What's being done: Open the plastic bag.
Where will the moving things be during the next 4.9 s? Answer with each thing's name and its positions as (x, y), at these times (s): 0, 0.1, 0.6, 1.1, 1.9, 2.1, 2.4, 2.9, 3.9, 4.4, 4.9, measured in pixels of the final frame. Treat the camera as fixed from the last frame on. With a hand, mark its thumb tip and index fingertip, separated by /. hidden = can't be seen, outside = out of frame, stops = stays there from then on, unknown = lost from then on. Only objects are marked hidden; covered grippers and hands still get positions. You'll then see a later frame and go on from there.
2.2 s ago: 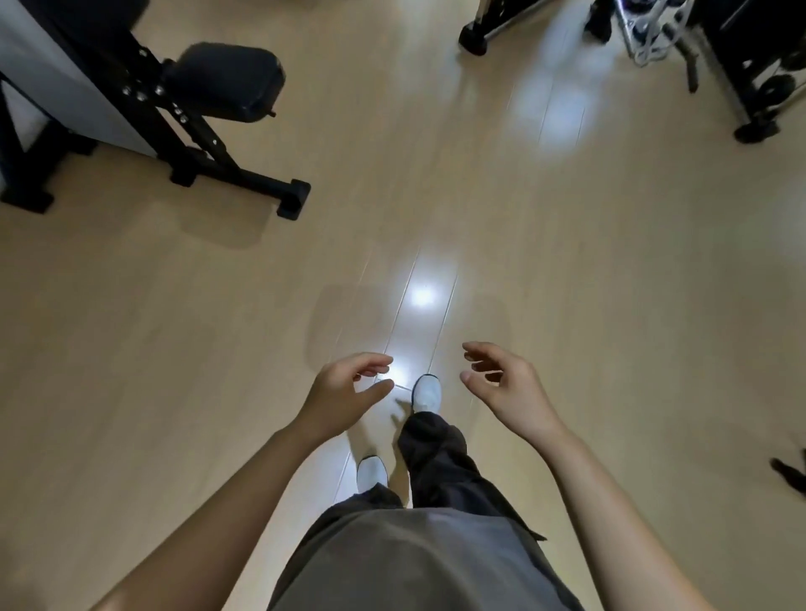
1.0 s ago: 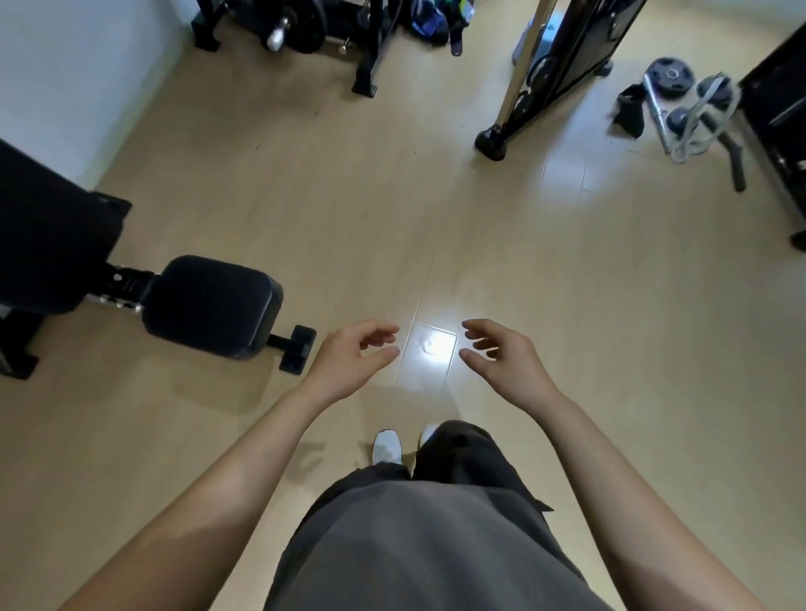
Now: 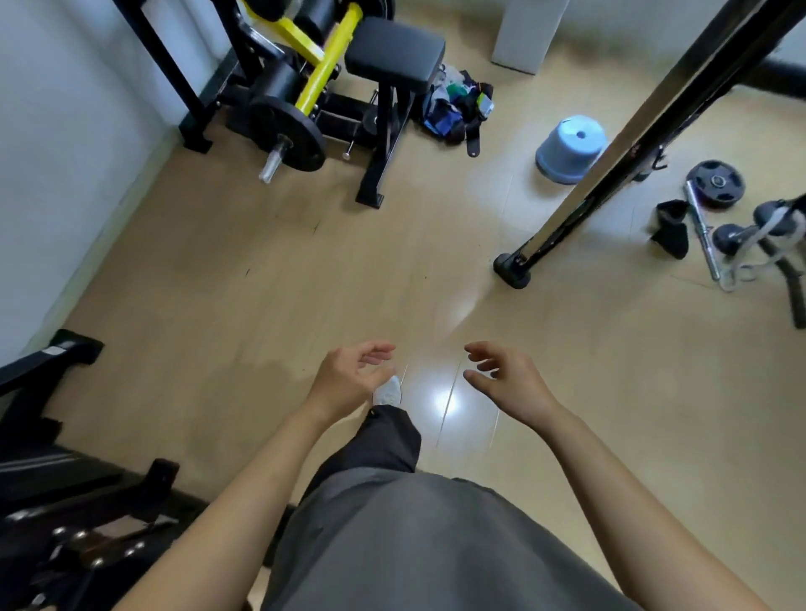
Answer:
clear printed plastic bag: hidden hidden (422, 62) (422, 62) (422, 62) (422, 62) (422, 62) (422, 62) (422, 62) (429, 66) (451, 45)
left hand: (391, 368)/(394, 352) (393, 323)/(396, 307) (428, 136)/(430, 127) (450, 21)/(455, 13) outside outside outside outside (437, 88)/(427, 83) (472, 105)/(461, 109) (466, 45)/(459, 42)
right hand: (467, 373)/(467, 349) (458, 326)/(458, 304) (468, 143)/(469, 130) (491, 27)/(490, 22) outside outside outside outside (454, 85)/(445, 74) (451, 53)/(453, 55) (469, 32)/(471, 32)

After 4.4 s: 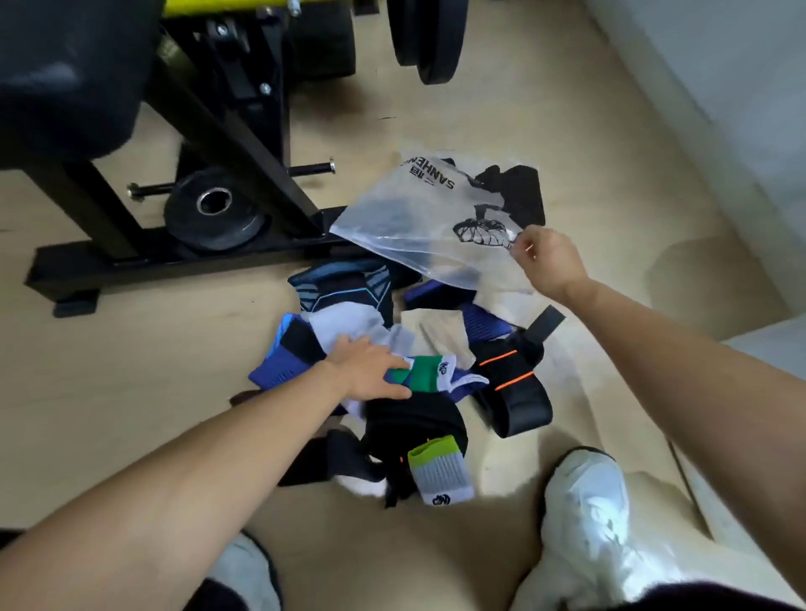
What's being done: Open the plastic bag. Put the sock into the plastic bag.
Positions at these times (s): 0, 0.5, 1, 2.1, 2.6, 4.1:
clear printed plastic bag: (447, 220) (444, 211) (440, 190) (448, 189) (416, 240) (426, 236)
green wristband with blue and white edges: (406, 307) (406, 307) (406, 307) (406, 307) (406, 307) (410, 325)
left hand: (410, 394)/(409, 365) (420, 247)/(414, 215) (400, 239)/(394, 238) (379, 280)/(386, 270) (361, 336)/(361, 324) (383, 333)/(397, 309)
right hand: (517, 248)/(520, 257) (541, 236)/(545, 243) (553, 163)/(548, 169) (541, 116)/(528, 115) (455, 238)/(450, 218) (434, 336)/(419, 311)

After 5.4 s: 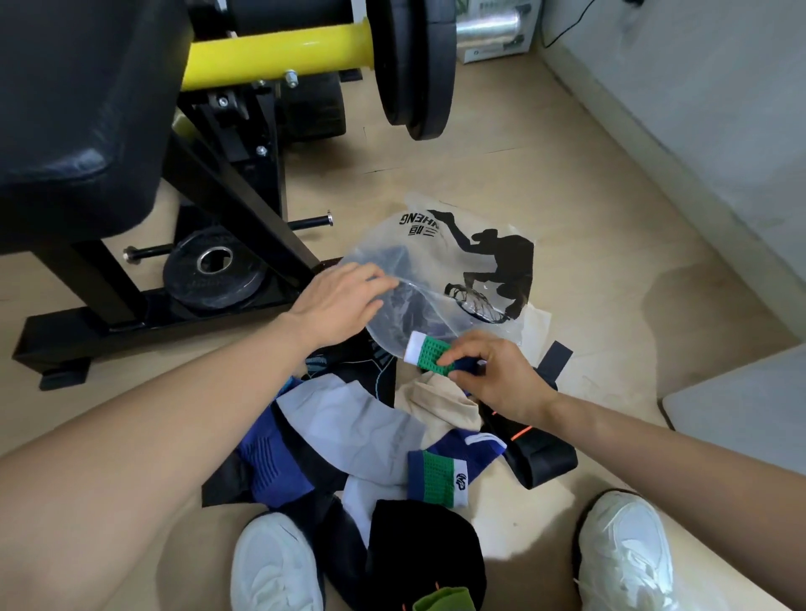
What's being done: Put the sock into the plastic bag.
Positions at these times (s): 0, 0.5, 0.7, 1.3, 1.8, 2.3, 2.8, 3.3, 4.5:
clear printed plastic bag: (447, 275) (460, 234) (486, 189) (492, 209) (477, 252) (455, 276) stops
green wristband with blue and white edges: (438, 354) (487, 233) (484, 189) (459, 201) (461, 230) stops
navy sock with white trim: (471, 450) (471, 450) (471, 450) (471, 450) (471, 450) (470, 448) (464, 413) (458, 399) (470, 398)
left hand: (381, 297)/(397, 274) (411, 238)/(458, 129) (425, 208)/(470, 85) (422, 225)/(448, 127) (423, 275)/(454, 189) (426, 416)/(454, 383) (453, 429)/(448, 421) (454, 398)/(441, 394) (426, 363)/(432, 345)
right hand: (452, 374)/(440, 364) (505, 259)/(483, 245) (506, 216)/(479, 193) (470, 236)/(462, 213) (484, 321)/(478, 316) (481, 451)/(474, 436) (487, 398)/(485, 400) (468, 398)/(465, 389) (478, 412)/(468, 388)

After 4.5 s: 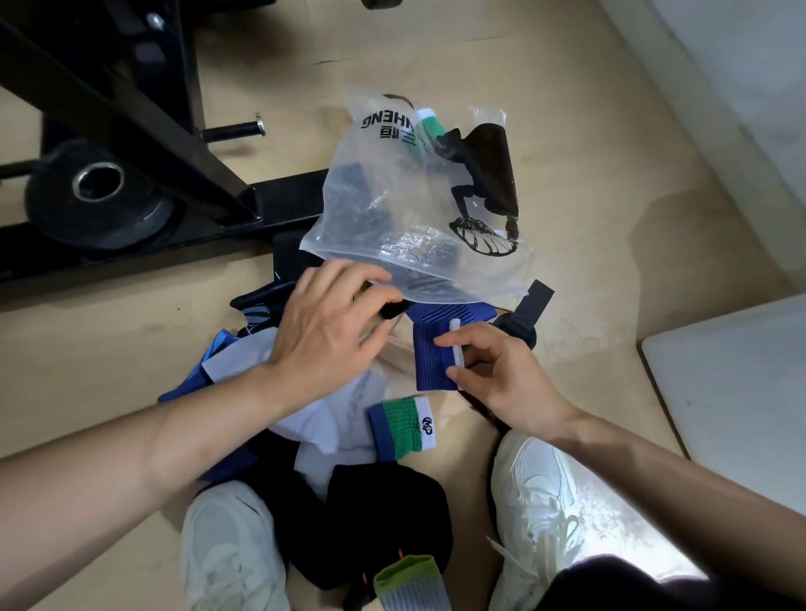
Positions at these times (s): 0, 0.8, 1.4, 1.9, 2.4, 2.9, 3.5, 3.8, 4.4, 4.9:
clear printed plastic bag: (422, 202) (465, 171) (457, 180) (431, 206) stops
green wristband with blue and white edges: (402, 427) (402, 427) (402, 427) (402, 427) (403, 427) (410, 395) (400, 342) (399, 345) (426, 325) (440, 321)
navy sock with white trim: (438, 355) (440, 207) (424, 180) stops
left hand: (385, 318)/(392, 295) (386, 197)/(432, 61) (387, 216)/(428, 90) (366, 293)/(398, 258) (389, 419)/(394, 389) (389, 396)/(387, 392) (373, 346)/(379, 320) (371, 318)/(376, 330) (421, 339)/(407, 329) (432, 329)/(421, 315)
right hand: (448, 371)/(436, 344) (447, 228)/(444, 191) (454, 242)/(438, 221) (435, 381)/(434, 351) (419, 435)/(412, 395) (425, 397)/(430, 384) (421, 347)/(416, 322) (434, 351)/(419, 333) (433, 333)/(436, 287) (445, 317)/(440, 276)

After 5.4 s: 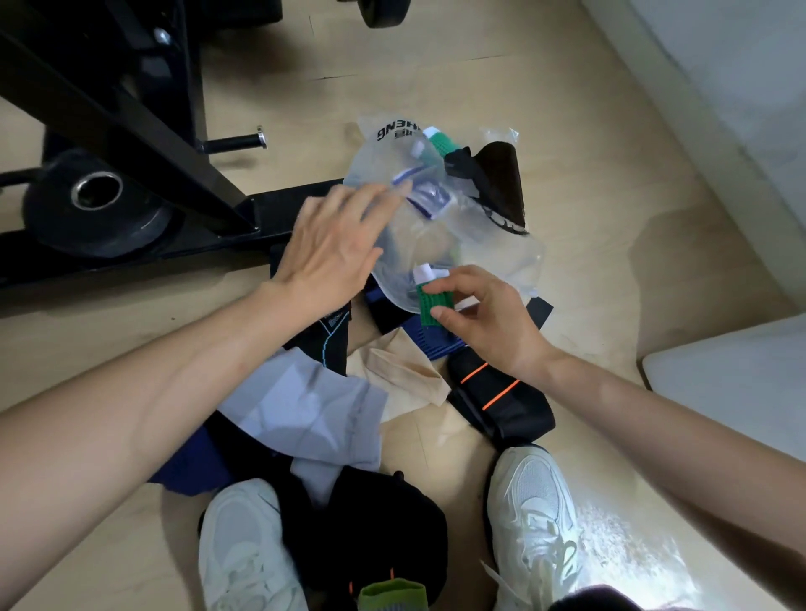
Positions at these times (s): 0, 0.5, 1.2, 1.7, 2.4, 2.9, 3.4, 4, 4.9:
clear printed plastic bag: (447, 214) (479, 135) (449, 201) (425, 237) stops
green wristband with blue and white edges: (435, 297) (442, 149) (420, 192) stops
grey wristband with lime edge: (393, 597) (393, 597) (393, 597) (393, 597) (393, 597) (393, 597) (441, 459) (449, 404) (413, 395)
black fabric support sleeve: (387, 527) (387, 527) (387, 527) (387, 527) (395, 452) (405, 386) (393, 385) (399, 389) (399, 389)
left hand: (374, 253)/(398, 185) (397, 152)/(451, 12) (384, 236)/(405, 157) (363, 444)/(375, 415) (381, 420)/(369, 398) (376, 407)/(349, 421) (366, 395)/(347, 375) (378, 434)/(396, 404) (380, 402)/(397, 374)
right hand: (436, 312)/(427, 293) (453, 166)/(438, 135) (410, 327)/(402, 313) (398, 477)/(391, 449) (415, 431)/(428, 422) (441, 387)/(449, 361) (428, 447)/(422, 420) (464, 379)/(463, 375) (446, 396)/(434, 363)

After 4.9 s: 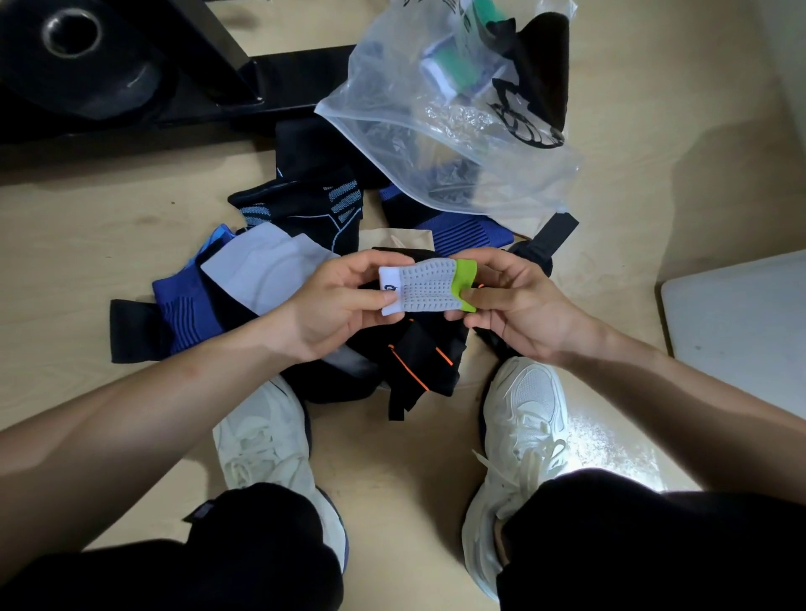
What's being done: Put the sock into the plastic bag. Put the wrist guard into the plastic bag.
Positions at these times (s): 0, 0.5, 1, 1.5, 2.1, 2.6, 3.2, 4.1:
clear printed plastic bag: (456, 107) (456, 107) (456, 107) (456, 107) (473, 81) outside (534, 5) (471, 126)
grey wristband with lime edge: (428, 286) (421, 312) (413, 272) (437, 270) (451, 185) (491, 7) outside hidden
left hand: (391, 298)/(411, 270) (419, 319)/(405, 296) (411, 291)/(401, 276) (421, 297)/(426, 273) (376, 144)/(384, 106) outside outside (414, 362)/(406, 317)
right hand: (460, 296)/(451, 261) (449, 310)/(449, 301) (439, 303)/(439, 244) (440, 285)/(434, 261) (461, 208)/(441, 183) (504, 47)/(478, 26) (467, 33)/(454, 34) (448, 355)/(447, 323)

